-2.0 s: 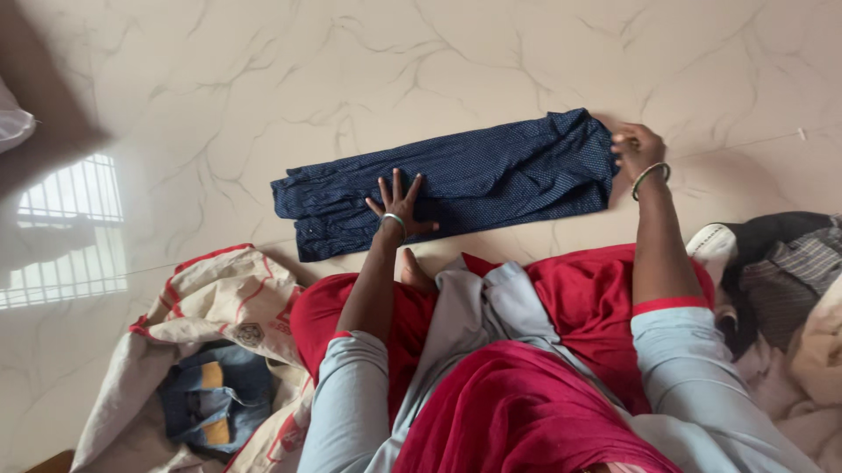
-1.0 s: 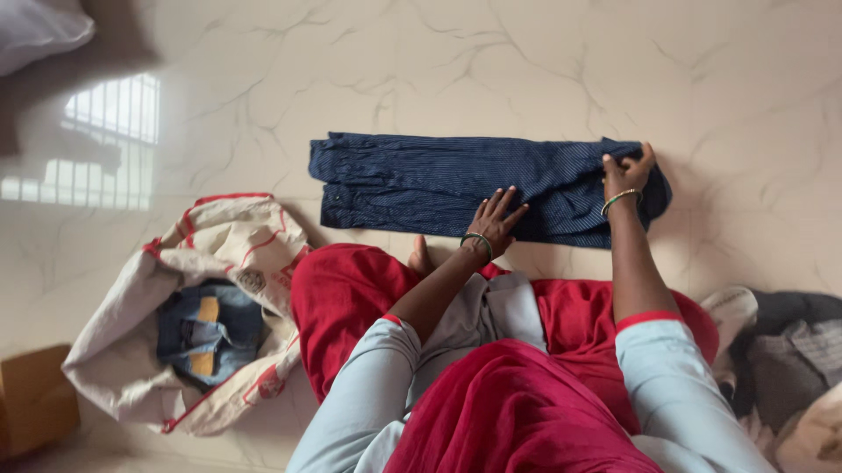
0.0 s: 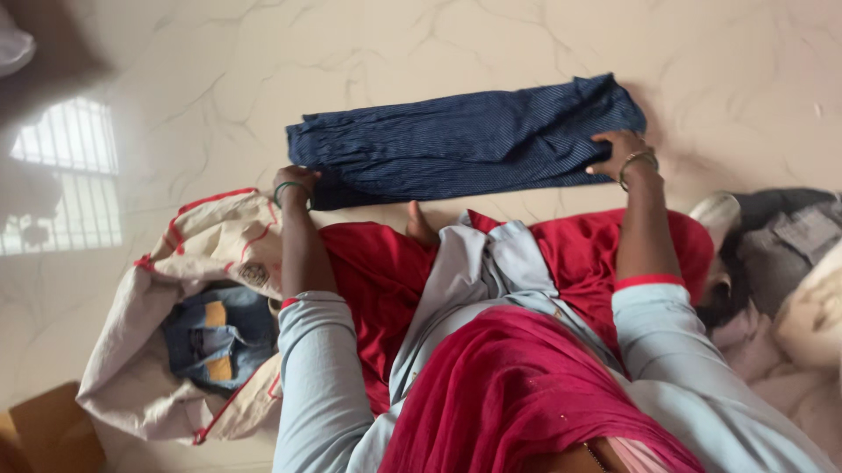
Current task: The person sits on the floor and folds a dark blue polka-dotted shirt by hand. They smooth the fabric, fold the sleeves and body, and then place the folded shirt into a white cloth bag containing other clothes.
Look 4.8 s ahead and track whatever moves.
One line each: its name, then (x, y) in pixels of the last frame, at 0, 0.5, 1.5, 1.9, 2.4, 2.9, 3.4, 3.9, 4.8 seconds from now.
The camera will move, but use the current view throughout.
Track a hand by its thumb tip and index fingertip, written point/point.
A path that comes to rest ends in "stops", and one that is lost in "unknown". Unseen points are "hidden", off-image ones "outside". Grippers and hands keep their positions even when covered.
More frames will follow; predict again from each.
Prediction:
dark blue polka-dotted shirt: (466, 145) (469, 148) (481, 148) (475, 150) (470, 141) (481, 141) (485, 149) stops
left hand: (319, 173)/(308, 173) (306, 168)/(299, 171) (315, 178)/(307, 184) (320, 188)/(306, 195) (338, 190)/(312, 189) (346, 193)/(317, 183) (348, 199)/(329, 193) (339, 182)/(319, 183) (327, 186)/(313, 186)
right hand: (590, 173)/(596, 140) (602, 175)/(600, 149) (606, 175)/(602, 151) (607, 168)/(599, 145) (607, 147)/(632, 136) (581, 118)/(597, 114) (511, 149)/(541, 133) (517, 146)/(546, 130) (523, 147)/(548, 133)

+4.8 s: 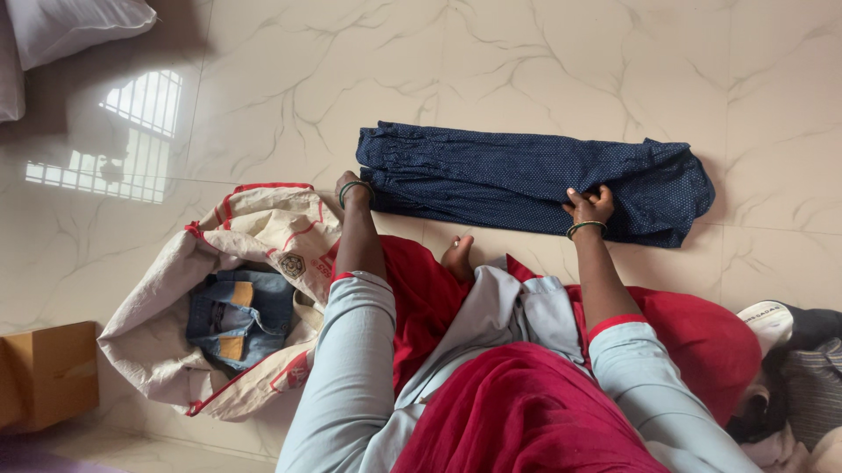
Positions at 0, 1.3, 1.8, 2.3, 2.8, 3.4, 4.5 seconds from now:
left hand: (368, 184)/(355, 181) (453, 210)/(441, 153) (457, 207)/(443, 150) (456, 204)/(440, 149) (432, 235)/(451, 193) (442, 255)/(449, 231) (453, 271)/(467, 242)
right hand: (569, 189)/(597, 180) (495, 161)/(514, 132) (621, 163)/(653, 145) (618, 155)/(653, 136) (568, 260)/(583, 239) (532, 254)/(542, 222) (562, 263)/(575, 244)

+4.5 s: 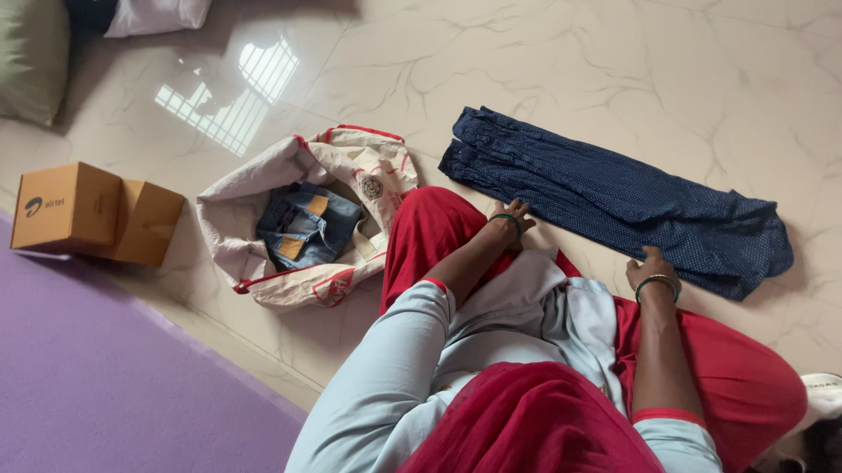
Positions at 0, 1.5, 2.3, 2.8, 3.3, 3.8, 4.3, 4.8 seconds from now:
left hand: (513, 248)/(533, 224) (516, 235)/(533, 211) (522, 235)/(534, 213) (519, 238)/(533, 214) (525, 231)/(536, 212) (518, 243)/(537, 212) (523, 238)/(537, 212) (516, 240)/(535, 213)

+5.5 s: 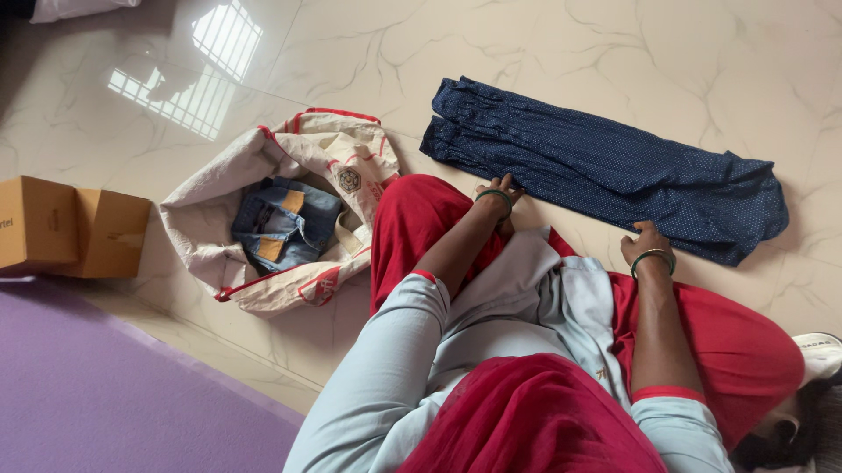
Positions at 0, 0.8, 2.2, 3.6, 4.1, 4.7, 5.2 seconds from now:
dark blue polka-dotted shirt: (600, 168) (600, 168) (609, 158) (611, 159) (627, 172) (612, 162) (603, 146)
left hand: (504, 222)/(524, 191) (497, 223)/(524, 191) (432, 111)/(421, 106) (499, 154)/(488, 108) (453, 141)/(426, 122) (427, 125)/(417, 122) (434, 123)/(414, 125)
right hand: (623, 238)/(640, 225) (623, 239)/(636, 227) (570, 151)/(599, 122) (713, 144)/(763, 133) (722, 160)/(779, 148) (598, 156)/(626, 133) (628, 142)/(643, 120)

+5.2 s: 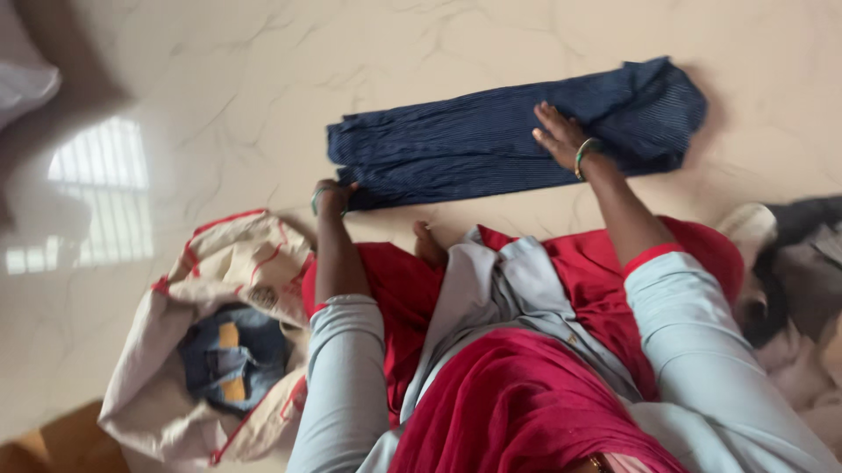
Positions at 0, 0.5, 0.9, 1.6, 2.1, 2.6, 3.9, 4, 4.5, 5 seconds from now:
dark blue polka-dotted shirt: (516, 139) (505, 137) (508, 139) (509, 142) (529, 128) stops
left hand: (359, 184)/(342, 193) (357, 184)/(341, 191) (347, 191)/(336, 193) (346, 201)/(333, 206) (387, 155)/(362, 129) (430, 191)/(402, 154) (431, 190)/(402, 153) (431, 189)/(402, 153) (460, 163)/(439, 132) (376, 161)/(337, 162)
right hand: (534, 132)/(538, 106) (661, 157)/(668, 139) (645, 160)/(655, 143) (648, 160)/(659, 148) (592, 131)/(627, 94) (586, 138)/(615, 102) (582, 140)/(613, 102) (582, 140)/(613, 102) (576, 114)/(590, 88) (530, 146)/(538, 112)

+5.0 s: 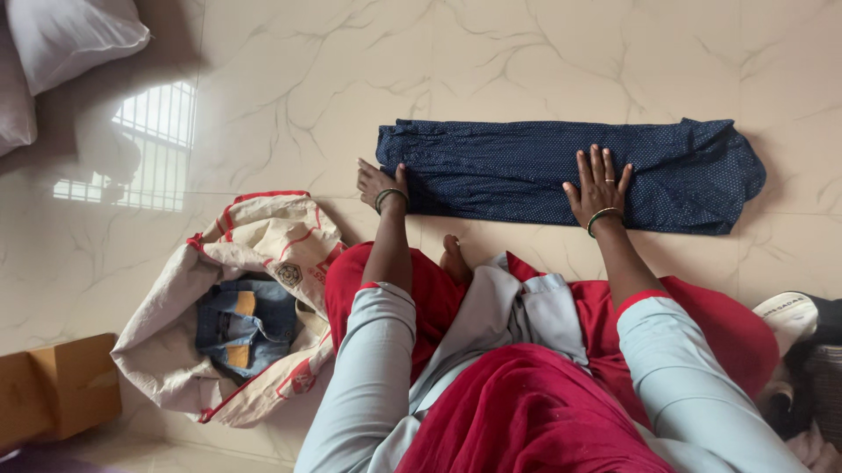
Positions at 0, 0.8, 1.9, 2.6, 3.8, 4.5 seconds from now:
dark blue polka-dotted shirt: (566, 173) (566, 175) (630, 180) (643, 176) (643, 182) (614, 188)
left hand: (406, 165)/(367, 158) (408, 160)/(396, 167) (515, 241)/(498, 169) (519, 235)/(535, 187) (539, 242)/(540, 182) (489, 191)/(479, 181)
right hand: (566, 183)/(582, 151) (567, 186)/(583, 154) (569, 155)/(524, 146) (571, 163)/(559, 161) (566, 172)/(579, 148) (495, 180)/(518, 149)

